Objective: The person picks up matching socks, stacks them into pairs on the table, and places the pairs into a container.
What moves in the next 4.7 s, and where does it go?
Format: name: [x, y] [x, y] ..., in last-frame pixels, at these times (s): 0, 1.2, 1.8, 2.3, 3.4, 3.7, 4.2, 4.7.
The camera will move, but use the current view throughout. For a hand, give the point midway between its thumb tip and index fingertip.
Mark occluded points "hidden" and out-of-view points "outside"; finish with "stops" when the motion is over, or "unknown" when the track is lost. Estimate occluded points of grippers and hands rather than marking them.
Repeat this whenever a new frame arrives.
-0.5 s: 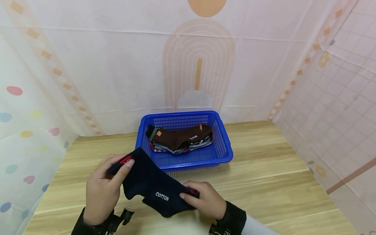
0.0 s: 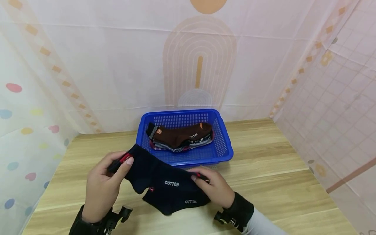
navy COTTON sock: [159, 177] [175, 196] [176, 197] [176, 199] [174, 198] [174, 196] [174, 190] [174, 163]
navy COTTON sock: [173, 202] hidden hidden hidden hidden [177, 186] [177, 179] hidden
left hand: [124, 156] [147, 185] [146, 182] [151, 186] [143, 187] [142, 186] [142, 177] [142, 147]
right hand: [180, 174] [190, 183] [195, 182] [195, 186] [195, 186] [196, 183] [197, 175] [196, 147]

